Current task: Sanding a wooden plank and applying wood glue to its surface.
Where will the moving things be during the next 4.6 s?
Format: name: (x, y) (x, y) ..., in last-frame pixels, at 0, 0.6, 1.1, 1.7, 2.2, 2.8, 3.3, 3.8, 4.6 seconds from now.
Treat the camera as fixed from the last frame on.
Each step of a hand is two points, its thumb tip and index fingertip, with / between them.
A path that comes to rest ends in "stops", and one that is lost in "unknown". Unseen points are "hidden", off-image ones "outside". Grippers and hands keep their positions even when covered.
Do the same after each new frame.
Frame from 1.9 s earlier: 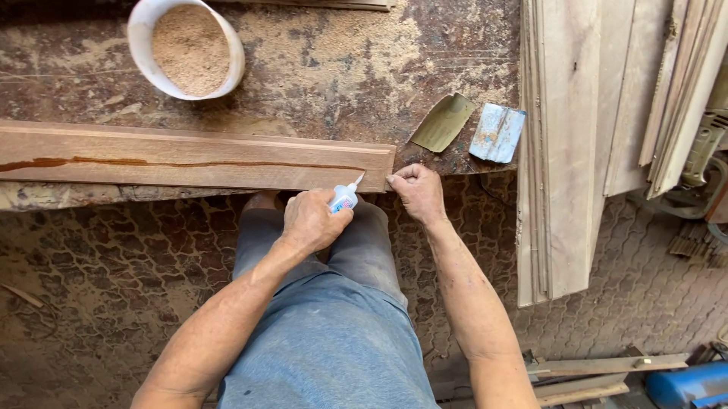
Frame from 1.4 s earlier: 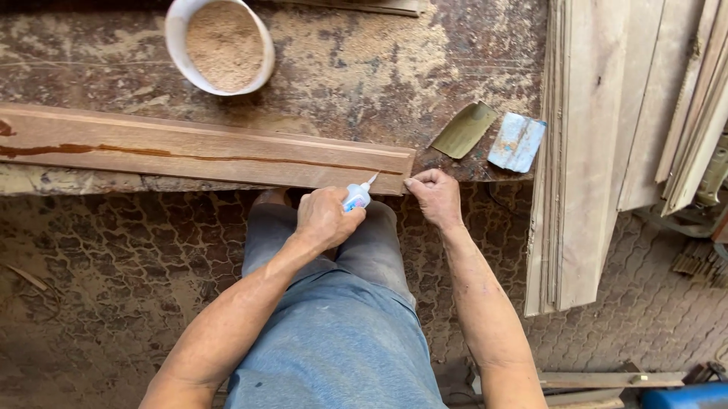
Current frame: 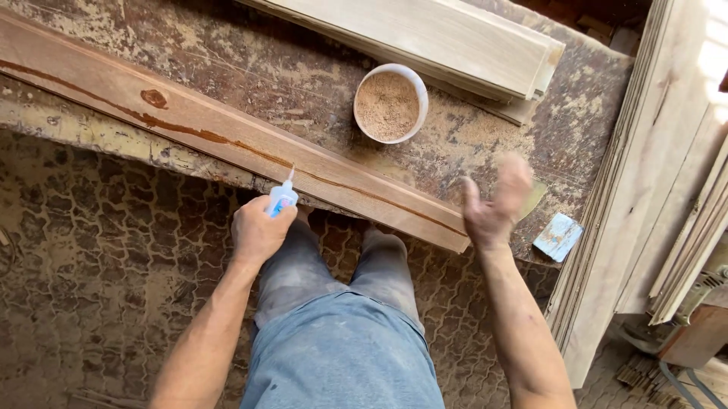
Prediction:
small white glue bottle: (282, 198) (251, 180) (253, 170) (297, 168) (296, 172) (292, 168) (206, 138) (204, 137) (122, 110)
olive green sandpaper piece: (532, 199) (532, 199) (532, 199) (378, 204) (401, 223) (424, 223) (395, 218) (342, 198) (416, 212)
left hand: (292, 208)/(282, 213) (260, 189)/(258, 186) (267, 183)/(264, 166) (305, 180)/(298, 161) (304, 181)/(298, 159) (299, 180)/(297, 158) (214, 148)/(210, 128) (209, 149)/(211, 127) (138, 125)/(131, 100)
right hand: (469, 173)/(501, 152) (383, 118)/(389, 131) (473, 213)/(504, 205) (404, 230)/(391, 203) (422, 237)/(396, 211) (422, 239)/(417, 211) (403, 236)/(382, 203) (359, 220)/(332, 185) (409, 236)/(405, 209)

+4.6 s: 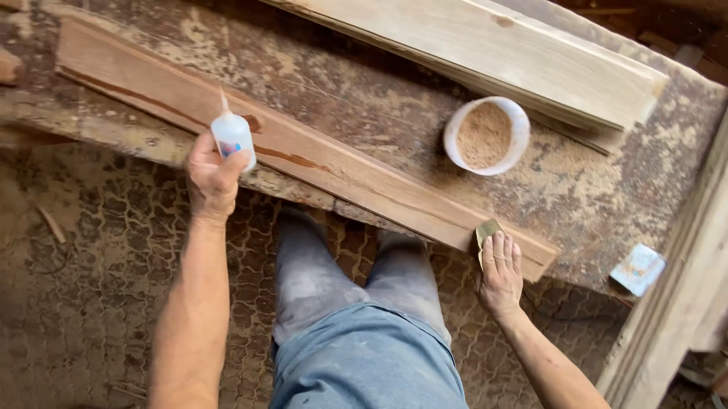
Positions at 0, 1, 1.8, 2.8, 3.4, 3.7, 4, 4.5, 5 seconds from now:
small white glue bottle: (233, 140) (158, 96) (154, 92) (242, 175) (196, 162) (146, 143) (87, 123) (41, 103) (69, 116)
olive green sandpaper piece: (489, 239) (266, 184) (293, 179) (419, 196) (398, 175) (398, 173) (400, 172) (389, 165) (361, 136)
left hand: (247, 155)/(240, 129) (159, 107)/(169, 91) (154, 101)/(166, 87) (234, 185)/(226, 184) (193, 174)/(184, 174) (145, 154)/(139, 154) (90, 135)/(81, 140) (45, 112)/(41, 123) (76, 130)/(78, 108)
right hand: (482, 264)/(484, 238) (303, 198)/(293, 159) (313, 191)/(297, 163) (415, 212)/(420, 185) (390, 196)/(398, 171) (385, 194)/(395, 166) (385, 189)/(396, 168) (374, 188)/(379, 157) (447, 140)/(457, 134)

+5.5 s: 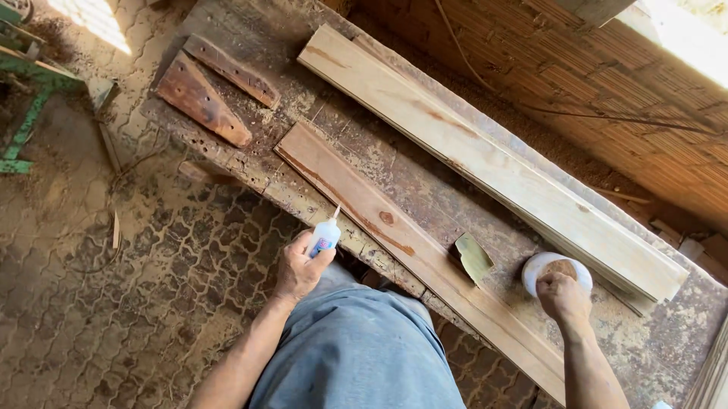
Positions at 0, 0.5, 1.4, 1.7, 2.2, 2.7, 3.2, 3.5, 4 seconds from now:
small white glue bottle: (325, 236) (262, 191) (302, 86) (304, 94) stops
olive green sandpaper piece: (473, 258) (473, 258) (463, 247) (460, 237) (321, 191) (279, 180) (317, 202) (340, 215) (378, 236)
long reddish-brown wooden plank: (419, 251) (419, 251) (419, 251) (419, 251) (419, 251) (410, 241) (415, 236) (415, 240) (420, 244)
left hand: (331, 249)/(322, 251) (271, 204)/(272, 192) (304, 101)/(292, 78) (298, 112)/(291, 112) (353, 177)/(360, 166) (354, 198)/(378, 181) (352, 189)/(381, 175) (352, 191)/(377, 176) (353, 188)/(372, 172)
right hand: (545, 285)/(537, 285) (412, 234)/(409, 233) (453, 261)/(467, 245) (451, 247)/(453, 232) (313, 203)/(325, 182) (281, 189)/(290, 165) (262, 173)/(274, 157) (271, 177)/(282, 156) (370, 245)/(385, 233)

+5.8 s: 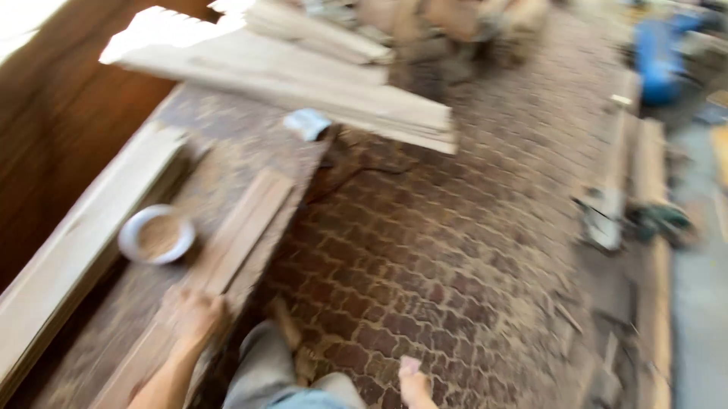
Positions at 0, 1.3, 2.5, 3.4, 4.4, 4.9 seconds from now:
olive green sandpaper piece: (409, 367) (368, 217) outside outside outside outside
long reddish-brown wooden plank: (176, 324) (152, 359) (97, 408) (124, 392) (130, 392) (137, 379)
left hand: (223, 306)/(210, 307) (187, 331)/(195, 338) outside outside outside outside
right hand: (408, 367)/(412, 379) (362, 228)/(365, 224) outside outside outside outside

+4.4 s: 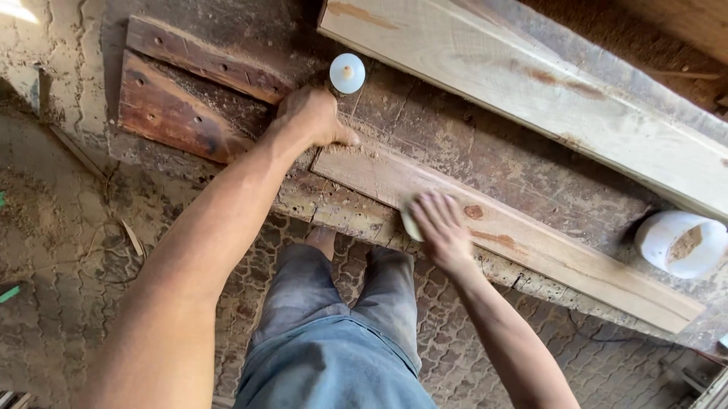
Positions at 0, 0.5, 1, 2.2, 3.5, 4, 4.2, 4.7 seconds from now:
small white glue bottle: (347, 73) (358, 71) (360, 228) (294, 203) (426, 245) (471, 256) (494, 261) (519, 293)
olive green sandpaper piece: (414, 220) (480, 239) (476, 238) (480, 238) (525, 267) (538, 311) (541, 316) outside
long reddish-brown wooden plank: (512, 236) (522, 239) (522, 239) (522, 239) (507, 231) (488, 226) stops
left hand: (353, 145)/(320, 132) (377, 78)/(345, 50) (362, 241)/(350, 237) (301, 214)/(296, 203) (429, 260)/(418, 248) (472, 273)/(460, 264) (493, 277)/(482, 266) (515, 312)/(528, 291)
right hand: (435, 227)/(411, 202) (477, 249)/(481, 229) (473, 251)/(475, 229) (478, 248)/(479, 229) (520, 275)/(529, 257) (529, 331)/(542, 312) (527, 334)/(544, 320) outside

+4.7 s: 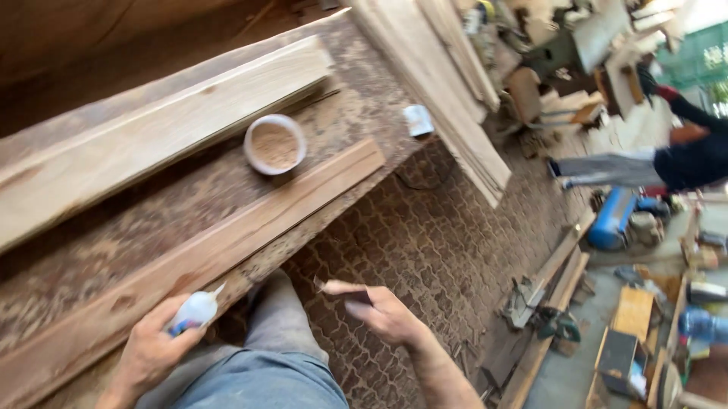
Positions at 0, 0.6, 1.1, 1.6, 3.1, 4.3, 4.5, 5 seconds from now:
small white glue bottle: (195, 312) (313, 231) (360, 180) (374, 161) (319, 206) (243, 269) (221, 285) (110, 364)
olive green sandpaper piece: (339, 292) (386, 188) (398, 140) stops
left hand: (204, 327)/(203, 300) (322, 242)/(311, 224) (364, 191)/(356, 187) (377, 172)/(368, 171) (328, 214)/(318, 215) (255, 275)/(244, 277) (232, 291)/(221, 295) (134, 362)/(108, 349)
right hand: (353, 307)/(332, 288) (393, 199)/(385, 185) (397, 152)/(396, 136) (396, 154)/(400, 132) (396, 148)/(398, 130) (365, 170)/(367, 152) (318, 223)/(308, 197) (266, 248)/(229, 211)

